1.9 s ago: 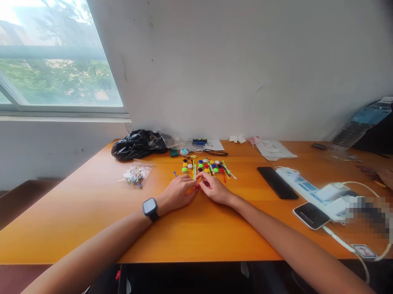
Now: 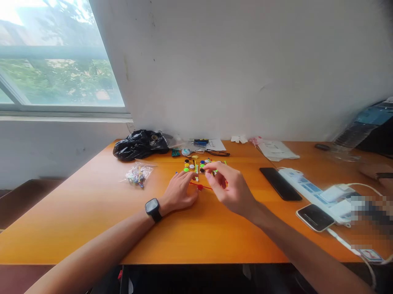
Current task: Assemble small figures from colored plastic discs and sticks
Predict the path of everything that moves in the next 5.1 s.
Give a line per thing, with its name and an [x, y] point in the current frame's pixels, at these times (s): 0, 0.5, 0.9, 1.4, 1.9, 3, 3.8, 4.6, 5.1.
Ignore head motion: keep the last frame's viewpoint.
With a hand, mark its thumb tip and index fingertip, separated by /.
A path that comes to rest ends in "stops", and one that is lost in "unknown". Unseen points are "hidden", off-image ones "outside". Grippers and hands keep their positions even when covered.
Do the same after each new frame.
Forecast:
white plastic stick: hidden hidden hidden hidden hidden [200, 179] [200, 176] [199, 171] [199, 171]
left hand: [196, 189]/[199, 181] [180, 167]/[180, 165] [190, 175]/[188, 174] [205, 203]/[210, 189] [196, 193]/[204, 192] [175, 177]/[183, 176] [184, 178]/[190, 178] [184, 177]/[187, 172] [195, 185]/[196, 188]
right hand: [209, 176]/[204, 173] [213, 175]/[214, 180] [211, 178]/[213, 183] [210, 179]/[211, 183] [207, 189]/[198, 181] [208, 191]/[204, 194] [213, 182]/[207, 184] [203, 189]/[198, 177] [201, 192]/[196, 176]

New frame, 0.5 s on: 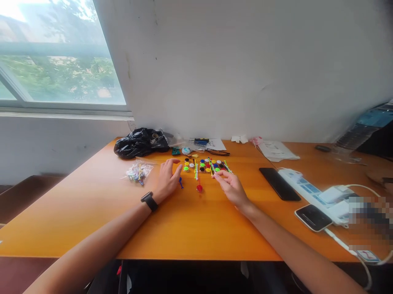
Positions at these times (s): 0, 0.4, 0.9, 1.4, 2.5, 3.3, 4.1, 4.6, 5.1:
white plastic stick: hidden hidden hidden hidden [200, 178] [200, 174] [199, 170] stops
left hand: [181, 165]/[180, 164] [190, 173]/[188, 172] [205, 201]/[210, 187] [196, 191]/[204, 191] [175, 175]/[184, 174] [184, 177]/[190, 176] [184, 175]/[187, 170] [195, 184]/[196, 186] [190, 180]/[188, 181]
right hand: [213, 174]/[214, 179] [211, 177]/[213, 181] [210, 177]/[211, 182] [207, 188]/[198, 179] [207, 190]/[204, 193] [213, 181]/[207, 183] [203, 187]/[198, 176] [201, 190]/[196, 175] [201, 190]/[196, 177]

